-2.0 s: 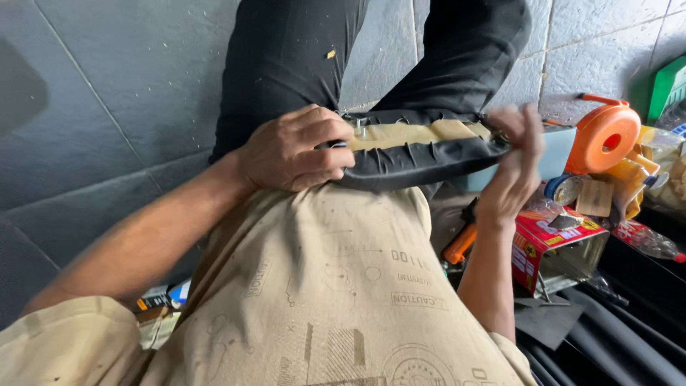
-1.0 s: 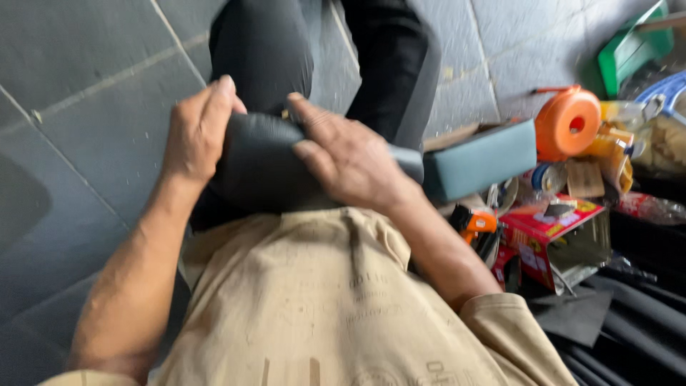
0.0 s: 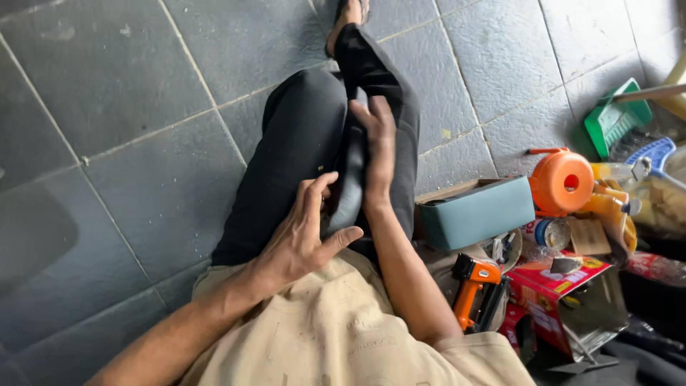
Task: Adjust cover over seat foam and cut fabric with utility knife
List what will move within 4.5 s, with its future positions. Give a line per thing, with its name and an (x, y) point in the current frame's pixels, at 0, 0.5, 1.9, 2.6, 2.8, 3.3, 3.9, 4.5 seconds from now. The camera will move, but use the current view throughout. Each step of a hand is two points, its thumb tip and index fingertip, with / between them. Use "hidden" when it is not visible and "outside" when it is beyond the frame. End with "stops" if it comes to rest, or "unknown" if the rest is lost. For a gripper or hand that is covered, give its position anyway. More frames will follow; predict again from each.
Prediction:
black vinyl-covered seat: (352, 166) (398, 157) (393, 149) (392, 164) (405, 164) (400, 128) (398, 163) (388, 158)
left hand: (355, 231)/(339, 182) (328, 272)/(334, 217) (420, 50)/(436, 38) (427, 127)/(437, 82) (399, 116)/(405, 87) (377, 135)/(351, 93) (404, 80)/(410, 47) (377, 118)/(367, 79)
right hand: (390, 130)/(383, 102) (451, 140)/(469, 98) (444, 60)/(423, 50) (445, 57)/(422, 46) (490, 155)/(477, 118) (439, 165)/(459, 108) (446, 124)/(462, 88) (445, 101)/(445, 82)

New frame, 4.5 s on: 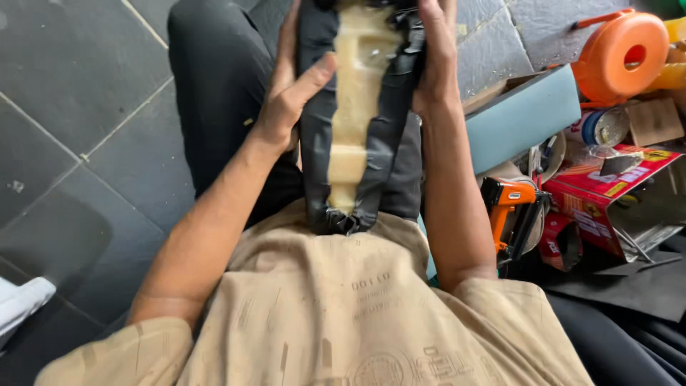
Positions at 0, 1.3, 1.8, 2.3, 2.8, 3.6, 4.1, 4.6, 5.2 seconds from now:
black vinyl-covered seat: (356, 102) (366, 101) (386, 123) (386, 128) (377, 139) (393, 208) (406, 215) (425, 129) (395, 141)
left hand: (326, 52)/outside (350, 50)/(332, 0) (383, 96)/(368, 25) (372, 165)/(351, 56) (350, 185)/(329, 76) (420, 136)/(444, 137) (419, 144)/(434, 138) (408, 124)/(421, 58) (396, 118)/(403, 91)
right hand: (416, 2)/outside (374, 195)/(358, 172) (390, 174)/(375, 167) (385, 171)/(376, 162) (388, 180)/(378, 178) (433, 207)/(486, 164) (415, 211)/(454, 164) (588, 223)/(607, 203) (534, 181)/(545, 169)

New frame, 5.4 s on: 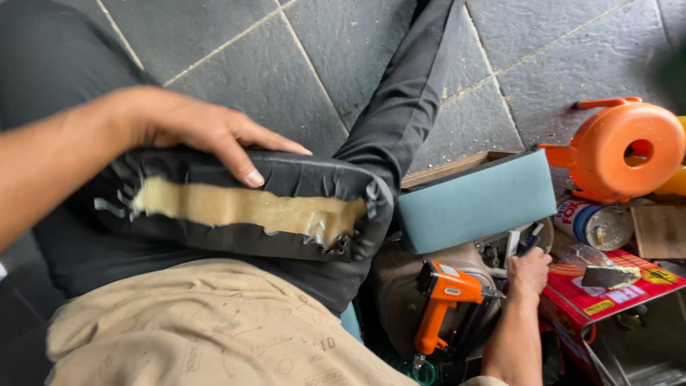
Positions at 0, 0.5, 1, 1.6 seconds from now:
black vinyl-covered seat: (241, 206) (281, 176) (240, 180) (189, 196)
red utility knife: (512, 253) (464, 277) (309, 258) (294, 235)
left hand: (253, 186)/(306, 160) (299, 172)/(339, 162) (194, 51)/(198, 5) (139, 26)/outside
right hand: (519, 259)/(532, 256) (478, 266)/(498, 241) (341, 210)/(325, 194) (308, 218)/(347, 169)

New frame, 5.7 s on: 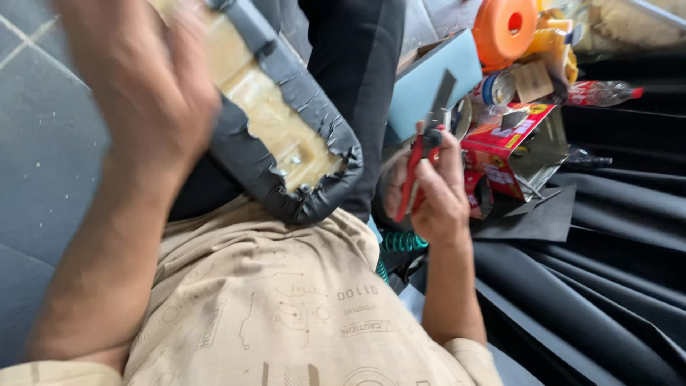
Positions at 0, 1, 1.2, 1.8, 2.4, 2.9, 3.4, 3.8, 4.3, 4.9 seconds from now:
red utility knife: (422, 155) (405, 121) (405, 112) (413, 127) (358, 74) (362, 70) (353, 74) (341, 67) (349, 61) (352, 39)
right hand: (424, 165)/(423, 129) (384, 162)/(412, 91) (378, 169)/(409, 87) (429, 128)/(418, 94) (366, 103)/(384, 74) (374, 75)/(370, 104) (349, 90)/(370, 84) (343, 78)/(360, 71) (351, 80)/(371, 79) (353, 59)/(364, 76)

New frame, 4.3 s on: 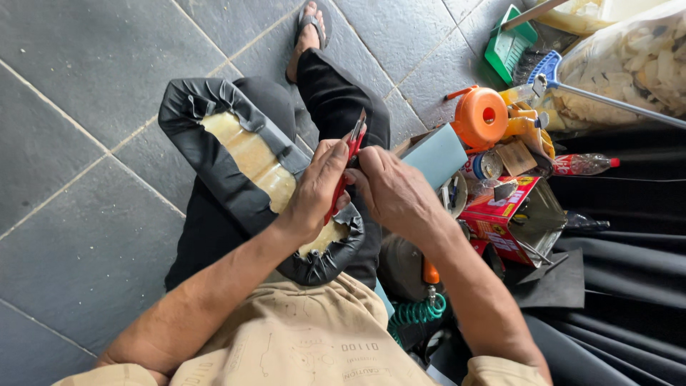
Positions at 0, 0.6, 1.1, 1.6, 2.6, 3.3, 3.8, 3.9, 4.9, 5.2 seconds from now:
black vinyl-covered seat: (263, 175) (263, 175) (263, 175) (263, 175) (269, 188) (272, 195) (262, 191) (243, 194) (218, 193) (212, 190)
red utility knife: (346, 163) (347, 150) (356, 152) (351, 151) (365, 228) (365, 233) (368, 228) (372, 234) (384, 243) (375, 238)
left hand: (341, 146)/(358, 136) (335, 148)/(353, 132) (345, 153)/(361, 126) (338, 157)/(357, 127) (332, 169)/(327, 176) (329, 178)/(329, 183) (321, 170)/(324, 177) (313, 169)/(318, 174) (342, 213)/(334, 203) (339, 215)/(336, 208)
right hand: (348, 175)/(363, 174) (348, 163)/(358, 172) (360, 169)/(360, 176) (348, 180)/(360, 176) (368, 246)/(359, 218) (374, 249)/(360, 219) (376, 246)/(360, 215) (380, 247)/(366, 220) (386, 250)/(380, 227) (380, 244)/(372, 224)

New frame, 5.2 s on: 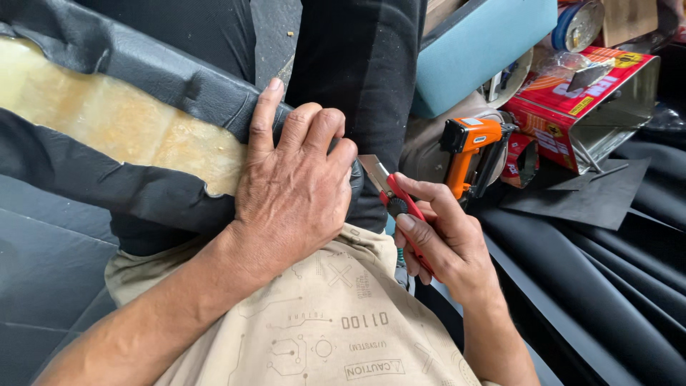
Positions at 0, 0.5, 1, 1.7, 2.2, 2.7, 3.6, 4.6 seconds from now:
black vinyl-covered seat: (129, 123) (147, 131) (142, 126) (183, 204) (173, 200) (156, 183) (166, 182) (166, 190)
red utility knife: (398, 207) (379, 183) (370, 187) (422, 158) (389, 174) (348, 151) (448, 174) (363, 161)
left hand: (343, 169)/(339, 157) (341, 160)/(342, 154) (335, 155)/(338, 148) (293, 166)/(273, 114) (312, 118)/(331, 113) (304, 106)/(313, 110) (306, 116)/(322, 116) (298, 143)/(302, 148)
right hand: (404, 220)/(395, 180) (390, 211)/(377, 169) (375, 211)/(366, 180) (424, 172)/(449, 126) (382, 196)/(400, 144) (363, 182)/(348, 137) (435, 199)/(472, 145) (364, 194)/(363, 148)

